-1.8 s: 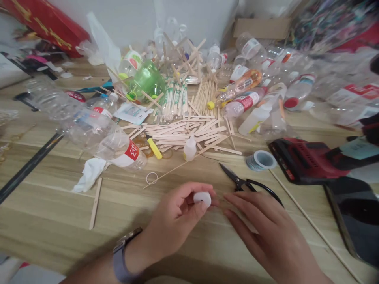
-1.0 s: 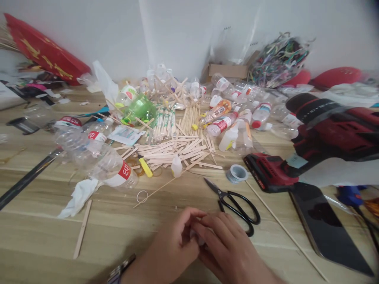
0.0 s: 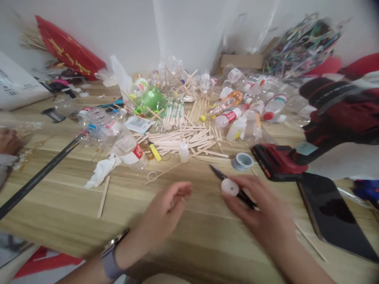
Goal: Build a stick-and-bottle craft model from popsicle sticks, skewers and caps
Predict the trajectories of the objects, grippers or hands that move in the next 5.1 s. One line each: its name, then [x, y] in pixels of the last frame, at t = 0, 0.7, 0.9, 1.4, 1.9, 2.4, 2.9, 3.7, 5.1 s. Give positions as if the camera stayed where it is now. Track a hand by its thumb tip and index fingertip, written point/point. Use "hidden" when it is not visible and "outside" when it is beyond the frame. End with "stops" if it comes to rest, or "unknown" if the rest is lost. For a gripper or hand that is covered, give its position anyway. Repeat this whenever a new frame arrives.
white bottle cap with a hole: [230, 187] [260, 174] [259, 174] [231, 183] [224, 188] [217, 190] [206, 209] [207, 208] [211, 186]
skewer with crossed popsicle sticks: [181, 163] [181, 163] [181, 163] [181, 163] [184, 161] [192, 157] [204, 127] [208, 142] [217, 196]
left hand: [182, 200]/[190, 187] [224, 277]/[220, 211] [237, 250]/[235, 215] [203, 180]/[206, 186] [181, 169]/[179, 173] [181, 166]/[181, 173] [210, 148]/[208, 154] [214, 172]/[211, 179] [221, 186]/[218, 195]
right hand: [225, 191]/[226, 182] [255, 175]/[258, 166] [255, 176]/[257, 167] [229, 183]/[227, 175] [221, 189]/[221, 184] [215, 192]/[212, 184] [204, 215]/[197, 197] [206, 211]/[202, 202] [216, 189]/[210, 181]

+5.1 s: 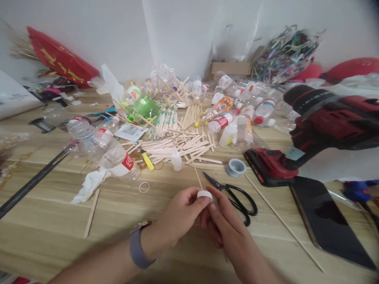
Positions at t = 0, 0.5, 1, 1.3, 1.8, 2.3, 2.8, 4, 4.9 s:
white bottle cap with a hole: [204, 196] [195, 172] [187, 148] [190, 145] [203, 162] [210, 187] [202, 151] [203, 144] [209, 150]
skewer with crossed popsicle sticks: [210, 207] [202, 209] [191, 201] [190, 203] [173, 206] [173, 220] [185, 206] [193, 201] [182, 195]
left hand: [213, 196]/[211, 205] [203, 179]/[205, 188] [190, 152]/[199, 154] [194, 149]/[201, 152] [204, 167]/[208, 179] [215, 188]/[212, 212] [203, 155]/[208, 160] [207, 151]/[211, 152] [210, 157]/[215, 160]
right hand: [209, 199]/[204, 189] [202, 205]/[204, 187] [186, 226]/[190, 201] [184, 235]/[188, 205] [186, 232]/[183, 208] [186, 236]/[179, 224] [188, 226]/[186, 232] [187, 222]/[190, 230] [188, 234]/[189, 244]

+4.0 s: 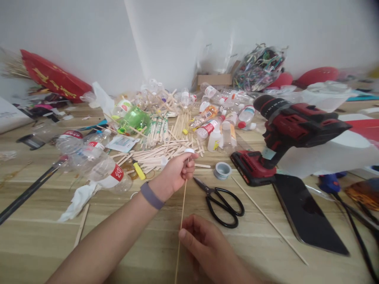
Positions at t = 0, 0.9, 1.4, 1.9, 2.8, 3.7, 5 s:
white bottle cap with a hole: [189, 151] [196, 156] [189, 156] [188, 158] stops
skewer with crossed popsicle sticks: [183, 207] [173, 202] [176, 205] [176, 209] [169, 198] stops
gray-blue thread spool: [222, 170] [222, 170] [222, 170] [222, 170] [222, 170] [212, 173] [216, 166]
thin gray thread: hidden hidden hidden hidden hidden [198, 188] [182, 209]
left hand: [194, 157]/[196, 157] [198, 162]/[202, 165] [200, 160]/[199, 161] [191, 169]/[194, 167] [184, 214]/[181, 215] [194, 189]/[197, 196] [162, 218]/[154, 238]
right hand: [174, 227]/[181, 237] [178, 241]/[179, 251] [178, 249]/[177, 257] [182, 235]/[180, 243] [193, 171]/[191, 174] [204, 186]/[204, 191] [216, 170]/[219, 163]

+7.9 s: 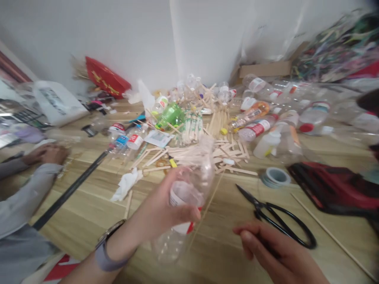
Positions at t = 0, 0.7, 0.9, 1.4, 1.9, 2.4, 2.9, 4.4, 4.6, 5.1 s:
thin gray thread: hidden hidden hidden [252, 209] [252, 222] [253, 235] [253, 250] [267, 221] [264, 218] [254, 214]
clear uncapped bottle with red and white label: [184, 204] [226, 237] [226, 233] [222, 232] [219, 233] [226, 235] [216, 228] [225, 248] stops
left hand: [196, 201]/[186, 168] [231, 212]/[229, 193] [237, 220]/[232, 191] [223, 209]/[230, 186] [229, 210]/[232, 193] [228, 211]/[237, 198] [219, 207]/[235, 208] [222, 201]/[235, 213] [223, 201]/[235, 212] [222, 200]/[232, 214]

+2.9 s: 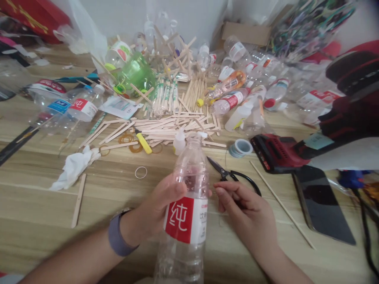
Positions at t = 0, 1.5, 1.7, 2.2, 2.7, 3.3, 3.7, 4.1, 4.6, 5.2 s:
thin gray thread: [219, 215] [238, 193] [236, 191] [227, 188] [221, 190] [214, 190] [200, 193] [206, 193] [210, 190] [211, 187]
clear uncapped bottle with red and white label: [187, 213] [195, 222] [195, 222] [195, 220] [195, 221] [195, 220] [194, 220] [195, 220] [195, 220] [193, 223]
left hand: [191, 186]/[207, 183] [194, 176]/[206, 185] [196, 176]/[206, 184] [195, 175]/[202, 186] [196, 175]/[203, 186] [197, 176]/[203, 185] [196, 175]/[202, 185] stops
right hand: [217, 188]/[213, 190] [243, 179]/[246, 182] [240, 177]/[243, 181] [230, 179]/[236, 183] [226, 181]/[230, 186] [220, 187]/[219, 189] [206, 197]/[204, 191] [215, 202]/[212, 191] [223, 195]/[220, 185] [217, 185]/[215, 183]

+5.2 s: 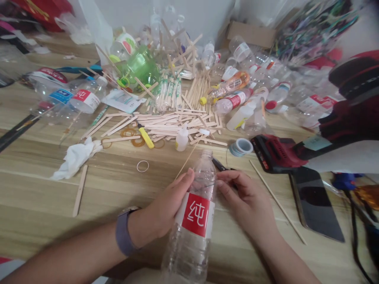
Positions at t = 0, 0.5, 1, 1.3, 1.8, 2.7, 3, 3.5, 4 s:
thin gray thread: [212, 182] [210, 190] [213, 191] [212, 176] [207, 190] hidden hidden hidden hidden
clear uncapped bottle with red and white label: [194, 215] [195, 217] [196, 220] [194, 220] [197, 223] stops
left hand: [196, 168]/[210, 180] [205, 177]/[209, 183] [214, 190]/[214, 183] [210, 187]/[211, 180] [206, 181]/[216, 176] [205, 181]/[218, 180] [215, 192]/[216, 184] [214, 188]/[218, 185] [216, 190]/[219, 186]
right hand: [218, 181]/[215, 179] [220, 190]/[219, 196] [223, 195]/[221, 192] [223, 184]/[225, 183] unknown

